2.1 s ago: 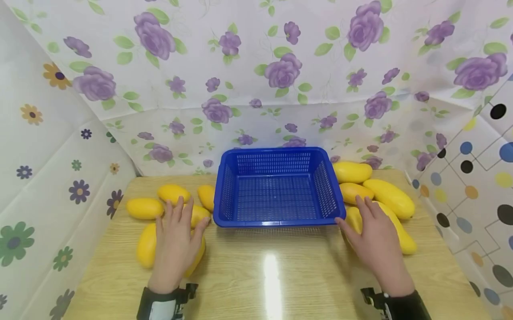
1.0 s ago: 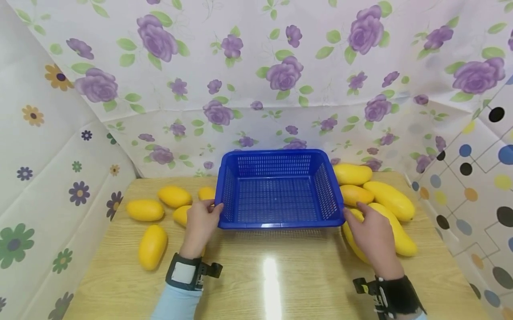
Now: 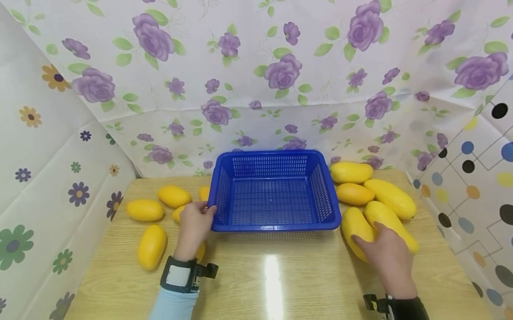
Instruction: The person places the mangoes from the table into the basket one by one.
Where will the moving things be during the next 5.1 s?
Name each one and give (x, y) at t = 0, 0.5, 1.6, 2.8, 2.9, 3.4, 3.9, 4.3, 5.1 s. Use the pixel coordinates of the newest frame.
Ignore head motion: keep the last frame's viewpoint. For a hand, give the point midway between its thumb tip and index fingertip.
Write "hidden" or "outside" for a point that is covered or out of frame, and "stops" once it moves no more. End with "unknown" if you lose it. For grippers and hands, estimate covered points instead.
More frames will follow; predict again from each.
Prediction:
curved yellow mango: (358, 234) (358, 233) (330, 166) (287, 177) stops
right hand: (357, 227) (352, 233) (327, 174) (287, 177) (287, 177) (287, 179) (288, 178) (303, 161) (351, 187)

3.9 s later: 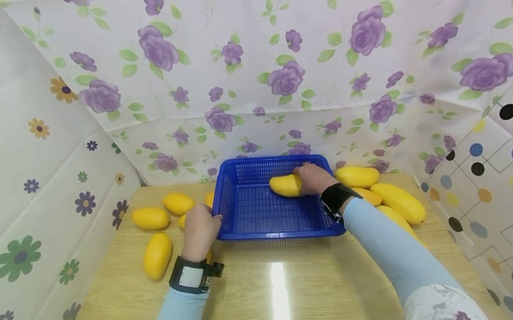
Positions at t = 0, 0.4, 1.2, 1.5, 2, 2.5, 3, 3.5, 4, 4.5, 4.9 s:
large wrinkled yellow mango: (396, 220) (396, 220) (396, 220) (396, 220) (401, 225) (398, 226) (393, 228) (389, 229) (386, 230) (378, 220) (360, 186)
right hand: (293, 183) (307, 165) (357, 191) (367, 206) (380, 216) (382, 223) (379, 225) (378, 224) (376, 227) (369, 214) (358, 185)

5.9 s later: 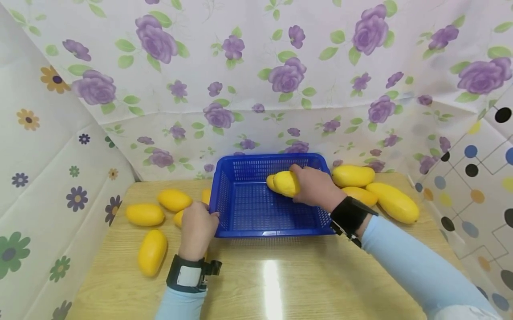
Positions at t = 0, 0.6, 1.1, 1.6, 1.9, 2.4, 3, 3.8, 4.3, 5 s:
large wrinkled yellow mango: (293, 186) (290, 194) (288, 198) (287, 199) (287, 204) (288, 204) (289, 204) stops
right hand: (288, 184) (284, 192) (283, 194) (283, 198) (284, 199) (286, 201) (288, 200) (335, 163) (344, 184) (342, 195)

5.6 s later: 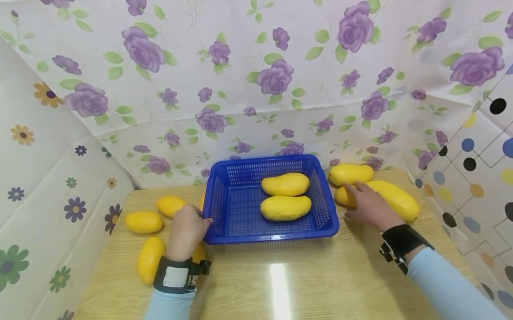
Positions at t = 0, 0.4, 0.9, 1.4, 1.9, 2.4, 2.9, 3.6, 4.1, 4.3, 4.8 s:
small orange-yellow mango: (351, 197) (352, 199) (352, 206) (352, 209) (348, 191) (329, 177) (299, 207) (298, 218) (297, 223) stops
right hand: (339, 198) (341, 199) (342, 204) (342, 207) (339, 190) (319, 177) (290, 205) (289, 215) (290, 219) (291, 219) (294, 210)

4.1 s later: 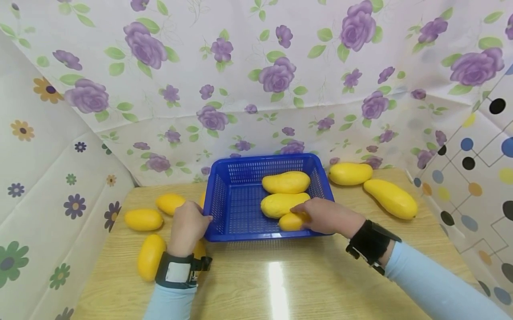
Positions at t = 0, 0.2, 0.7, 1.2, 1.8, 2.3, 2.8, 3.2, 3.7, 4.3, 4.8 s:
long yellow mango: (393, 198) (393, 198) (393, 198) (393, 198) (393, 198) (390, 196) (389, 196) (386, 196) (383, 200) (382, 198) (377, 190)
right hand: (291, 217) (292, 217) (294, 208) (321, 185) (361, 179) (375, 189) (376, 191) (376, 192) (373, 194) (372, 192) (367, 184)

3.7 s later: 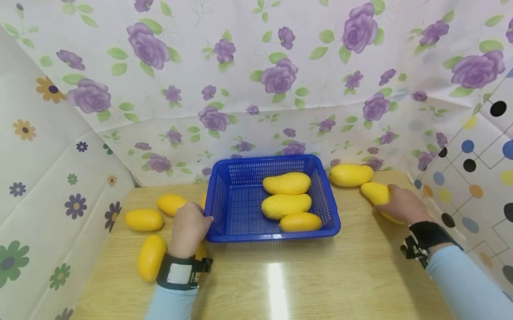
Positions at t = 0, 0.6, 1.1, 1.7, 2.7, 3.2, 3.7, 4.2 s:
long yellow mango: (385, 201) (384, 199) (379, 191) (354, 174) (254, 201) (243, 216) (244, 220) (245, 224)
right hand: (374, 195) (373, 194) (368, 186) (345, 172) (248, 198) (238, 213) (239, 219) (239, 218)

